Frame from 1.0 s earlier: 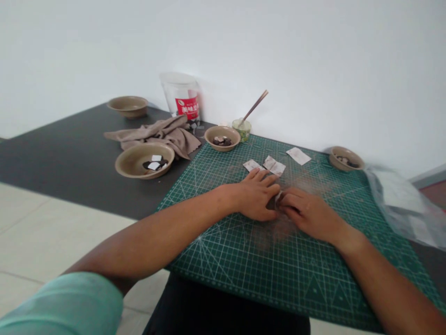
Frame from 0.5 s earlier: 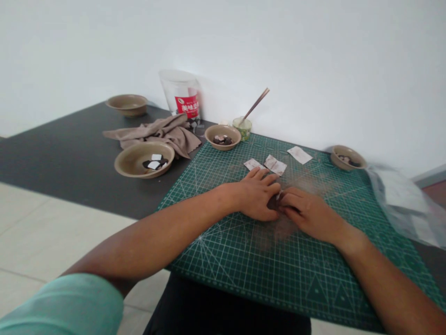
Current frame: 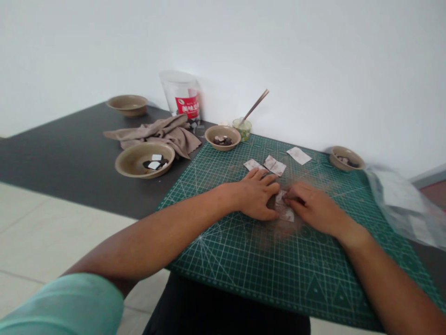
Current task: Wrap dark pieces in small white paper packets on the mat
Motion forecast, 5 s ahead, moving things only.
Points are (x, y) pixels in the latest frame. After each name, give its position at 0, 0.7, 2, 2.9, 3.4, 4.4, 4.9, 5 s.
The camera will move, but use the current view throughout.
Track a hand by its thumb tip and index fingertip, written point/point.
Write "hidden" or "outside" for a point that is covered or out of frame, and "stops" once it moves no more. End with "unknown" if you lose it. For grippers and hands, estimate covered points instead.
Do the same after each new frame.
right hand: (288, 203)/(288, 206) (284, 207)/(280, 210) (288, 202)/(285, 206) (291, 201)/(290, 204) (286, 208)/(282, 210) (292, 203)/(293, 207) (289, 209)/(291, 215) (288, 206)/(284, 211)

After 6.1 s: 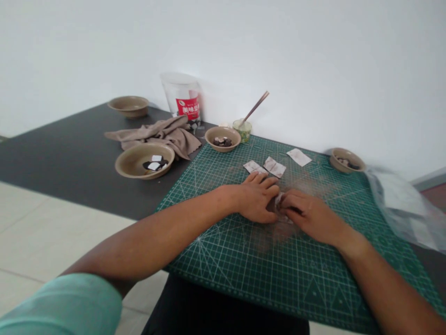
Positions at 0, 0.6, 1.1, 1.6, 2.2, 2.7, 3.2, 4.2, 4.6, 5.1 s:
right hand: (288, 209)/(285, 215) (292, 203)/(290, 206) (288, 211)/(287, 216) (288, 207)/(283, 210) (289, 213)/(287, 217) (290, 205)/(287, 208) (292, 203)/(291, 207) (289, 208)/(287, 212) (288, 207)/(285, 210) (292, 205)/(293, 209)

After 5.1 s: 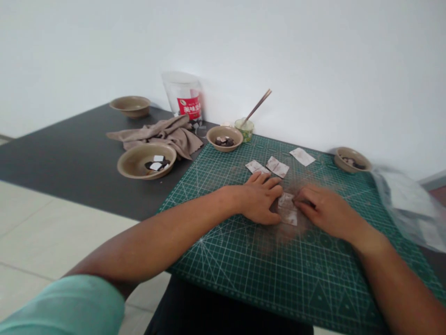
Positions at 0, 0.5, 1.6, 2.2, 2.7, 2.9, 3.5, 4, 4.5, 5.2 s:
right hand: (296, 206)/(297, 210) (292, 215)/(291, 220) (293, 215)/(292, 220) (293, 206)/(293, 210) (290, 216)/(290, 220) (290, 206)/(287, 209) (292, 206)/(289, 209) (290, 211)/(284, 215) (291, 209)/(289, 210) (290, 206)/(289, 209)

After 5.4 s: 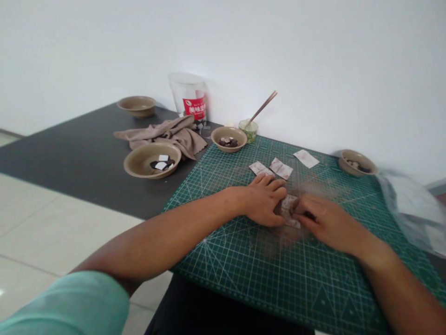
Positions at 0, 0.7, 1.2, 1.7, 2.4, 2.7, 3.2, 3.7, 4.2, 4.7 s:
flat dark brown piece: hidden (298, 207) (297, 204) (296, 201) (289, 200) (293, 202) (299, 203) (295, 201) (291, 198) (298, 208)
right hand: (294, 215)/(295, 218) (295, 212)/(295, 217) (295, 214)/(295, 220) (298, 206)/(301, 211) (295, 206)/(295, 210) (295, 211)/(294, 216) (297, 210)/(299, 215) (295, 217)/(297, 222) (295, 203)/(294, 207) (296, 213)/(299, 218)

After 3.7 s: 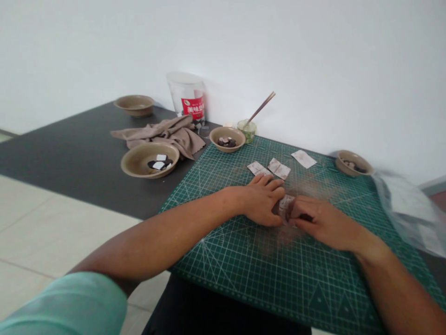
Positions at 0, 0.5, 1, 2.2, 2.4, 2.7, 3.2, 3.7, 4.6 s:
flat dark brown piece: (292, 200) (288, 197) (295, 207) hidden hidden hidden (292, 196) (296, 194) (304, 189)
left hand: (283, 223)/(280, 198) (281, 221)/(280, 198) (282, 223)/(281, 199) (282, 223)/(281, 199) (282, 223)/(281, 199) (282, 223)/(282, 199) (281, 222)/(282, 197) (282, 223)/(280, 200) (308, 206)/(299, 194)
right hand: (292, 216)/(294, 221) (292, 203)/(291, 206) (293, 212)/(296, 217) (294, 208)/(291, 213) (291, 217)/(291, 223) (291, 215)/(290, 221) (295, 204)/(297, 208) (291, 214)/(291, 220) (309, 193)/(315, 195)

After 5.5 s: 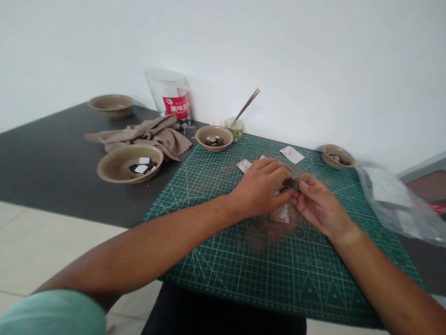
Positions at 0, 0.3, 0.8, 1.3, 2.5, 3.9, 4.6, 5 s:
small dust-stained white paper: (280, 212) (280, 212) (280, 212) (280, 212) (282, 207) (287, 187) (254, 146) (251, 150)
flat dark brown piece: (291, 183) (294, 186) (292, 183) (292, 200) (322, 173) (310, 174) (299, 175) (298, 177)
left hand: (292, 190)/(290, 185) (299, 196)/(300, 183) (303, 200)/(296, 193) (294, 172)/(288, 179) (279, 210)/(285, 189) (277, 197)/(284, 202) (252, 149)/(247, 146) (252, 167)/(254, 160)
right hand: (300, 182)/(297, 187) (303, 185)/(299, 185) (300, 193)/(297, 189) (294, 211)/(291, 207) (323, 178)/(327, 181) (308, 174)/(308, 176) (299, 178)/(299, 179) (298, 179)/(297, 180)

